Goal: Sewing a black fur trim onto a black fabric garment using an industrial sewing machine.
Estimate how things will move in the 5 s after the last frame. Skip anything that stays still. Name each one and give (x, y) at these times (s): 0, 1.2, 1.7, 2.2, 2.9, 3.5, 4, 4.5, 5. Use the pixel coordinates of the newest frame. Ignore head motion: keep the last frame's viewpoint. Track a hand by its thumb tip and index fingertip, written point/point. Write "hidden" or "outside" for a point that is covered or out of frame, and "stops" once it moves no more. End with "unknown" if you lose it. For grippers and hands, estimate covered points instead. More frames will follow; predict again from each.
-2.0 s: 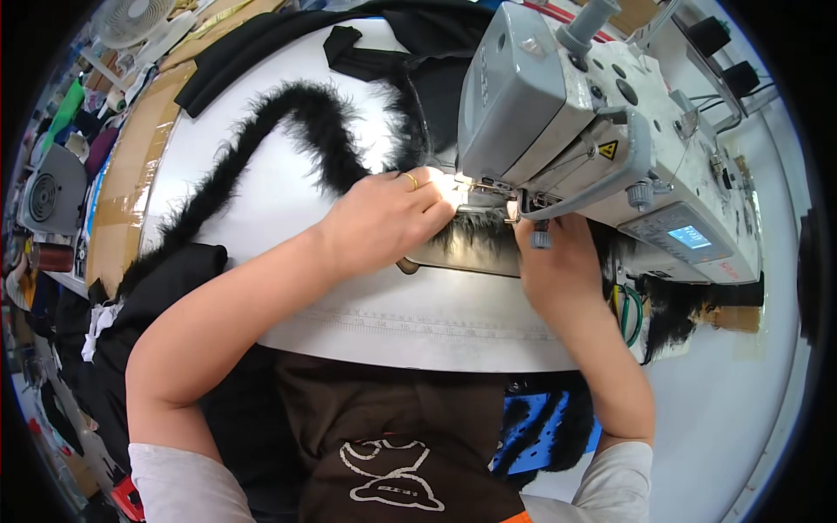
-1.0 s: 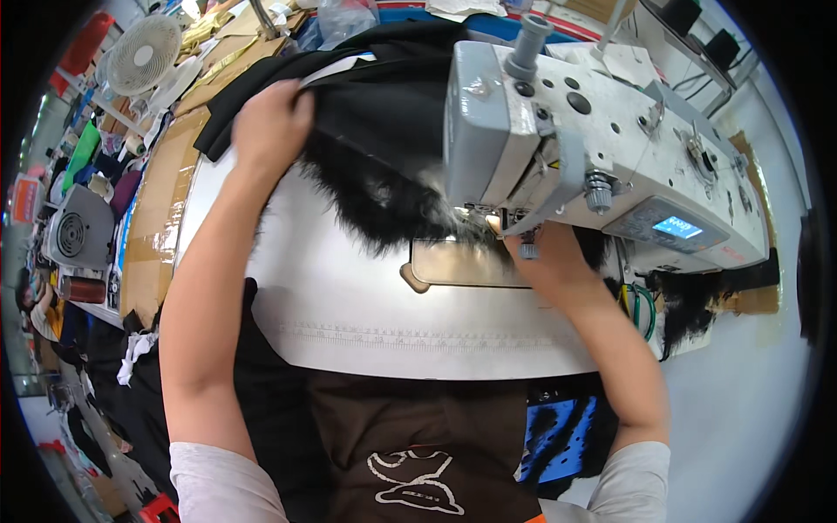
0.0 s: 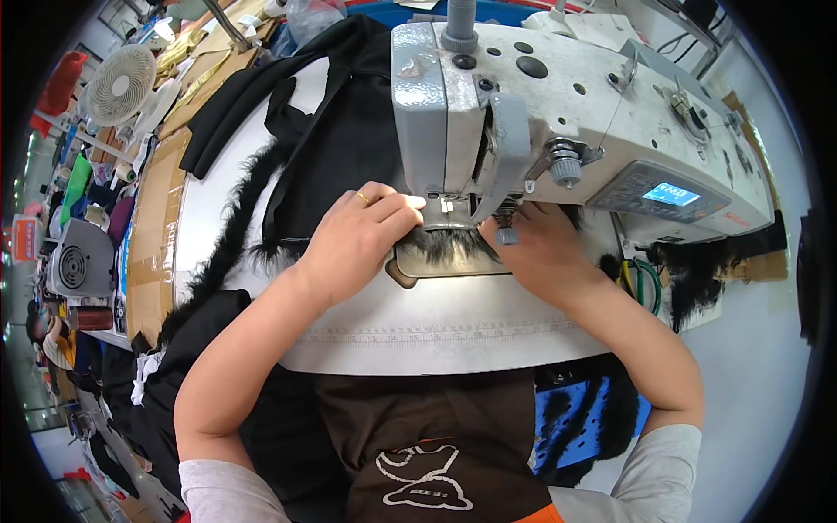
black fabric garment: (351, 137) (345, 144) (349, 149) (359, 151) (373, 144) (377, 138) (376, 136) (374, 143) (369, 143)
black fur trim strip: (262, 167) (269, 169) (274, 172) (276, 173) (278, 175) (274, 175) (272, 177) (277, 183) (283, 181)
left hand: (388, 239)/(407, 224) (390, 249)/(422, 226) (388, 246)/(424, 223) (390, 245)/(423, 223) (397, 237)/(429, 216) (404, 233)/(429, 213) (399, 232)/(429, 208) (412, 252)/(441, 225) (396, 245)/(420, 229)
right hand: (501, 238)/(490, 224) (511, 246)/(489, 231) (525, 248)/(496, 224) (535, 245)/(505, 215) (555, 240)/(516, 218) (556, 233)/(524, 214) (555, 236)/(519, 213) (497, 260)/(475, 227) (509, 270)/(471, 251)

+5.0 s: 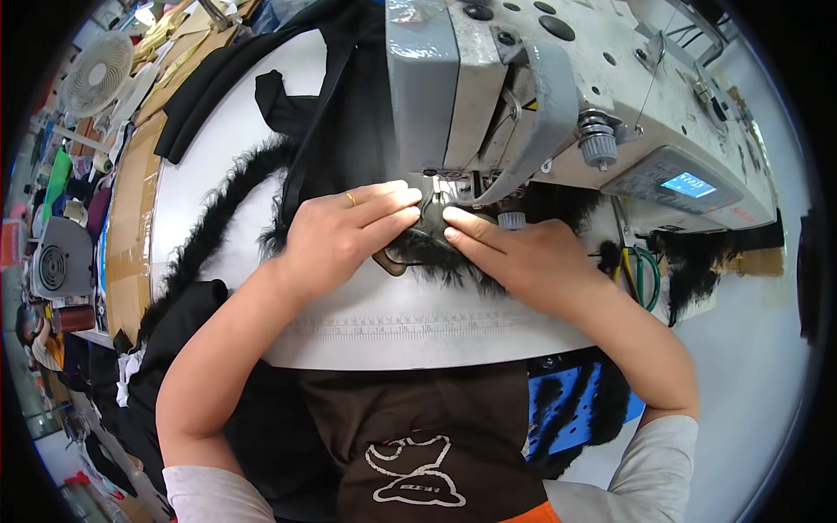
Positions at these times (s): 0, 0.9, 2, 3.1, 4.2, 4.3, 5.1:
black fabric garment: (353, 118) (373, 121) (378, 112) (371, 110) (367, 120) (368, 119) (376, 116)
black fur trim strip: (259, 161) (277, 174) (269, 178) (267, 200) (272, 195) (274, 193) (286, 212)
left hand: (382, 228)/(410, 210) (385, 219)/(421, 200) (393, 215)/(425, 186) (375, 220)/(401, 198) (378, 233)/(408, 203) (376, 231)/(406, 200) (386, 216)/(422, 195)
right hand: (504, 255)/(464, 234) (531, 234)/(501, 203) (534, 222)/(506, 201) (515, 247)/(483, 225) (512, 242)/(484, 224) (514, 239)/(494, 223) (548, 231)/(510, 199)

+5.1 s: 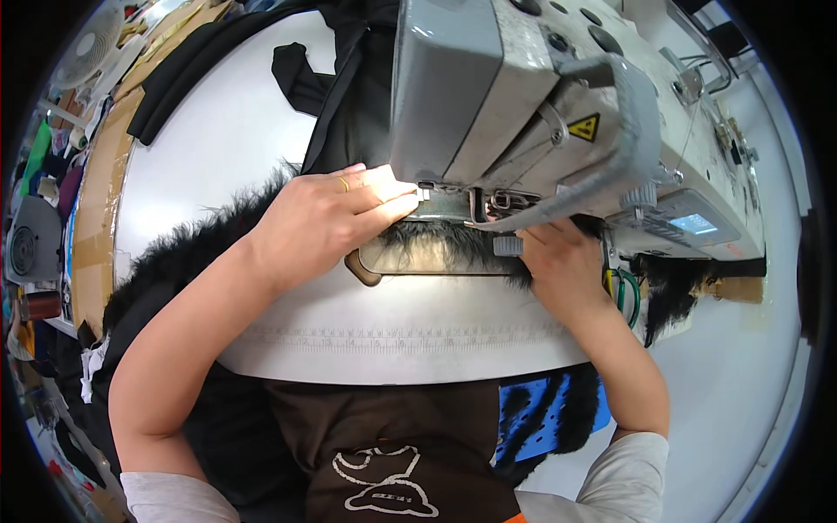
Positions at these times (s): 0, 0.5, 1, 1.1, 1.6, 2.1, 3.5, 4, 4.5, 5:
black fabric garment: (362, 111) (366, 106) (366, 105) (366, 105) (345, 124) (354, 147) (364, 126) (368, 116) (379, 110) (380, 111)
black fur trim strip: (255, 209) (253, 213) (252, 215) (252, 213) (232, 239) (234, 241) (229, 237) (225, 234) (234, 230) (245, 231)
left hand: (362, 221)/(403, 201) (368, 215)/(401, 195) (371, 220)/(403, 194) (368, 223)/(398, 196) (347, 234)/(375, 206) (365, 234)/(400, 208) (356, 232)/(393, 209) (350, 219)/(393, 199) (360, 220)/(397, 199) (368, 221)/(402, 192)
right hand: (532, 247)/(495, 212) (532, 243)/(504, 212) (479, 231)/(473, 207) (488, 228)/(479, 210) (490, 232)/(474, 217) (530, 246)/(493, 217) (536, 242)/(492, 214) (537, 250)/(494, 215) (545, 252)/(501, 213) (535, 242)/(506, 212)

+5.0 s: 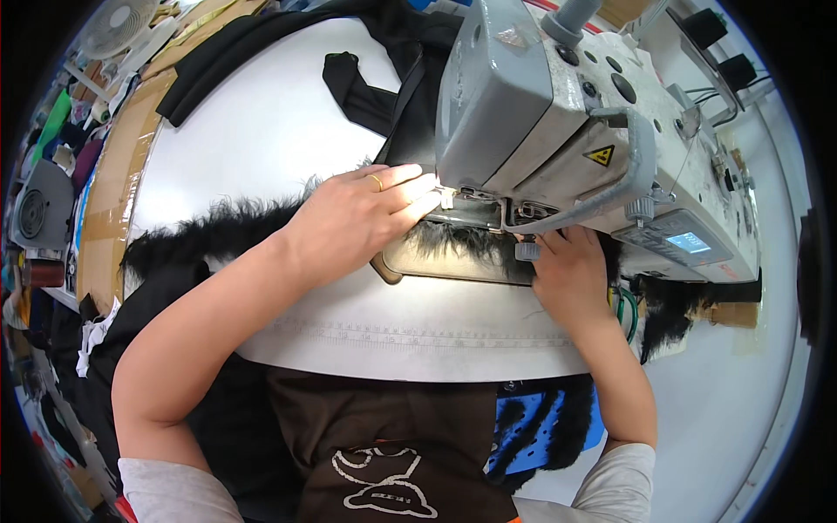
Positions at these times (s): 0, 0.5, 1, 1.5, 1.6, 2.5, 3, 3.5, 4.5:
black fabric garment: (413, 120) (414, 127) (412, 134) (391, 127) (390, 122) (377, 113) (361, 106) (387, 121) (409, 125)
black fur trim strip: (272, 220) (270, 228) (267, 230) (268, 223) (265, 221) (283, 216) (283, 219) (287, 218) (293, 220)
left hand: (393, 223)/(427, 198) (394, 237)/(426, 215) (376, 232)/(398, 204) (377, 242)/(401, 215) (379, 242)/(405, 215) (396, 233)/(430, 214) (390, 236)/(424, 214) (395, 234)/(427, 218) (402, 233)/(437, 218)
right hand: (544, 256)/(520, 225) (500, 245)/(469, 219) (484, 243)/(458, 224) (480, 245)/(461, 230) (486, 239)/(467, 228) (525, 247)/(502, 224) (524, 250)/(502, 223) (529, 255)/(508, 233) (526, 261)/(510, 239)

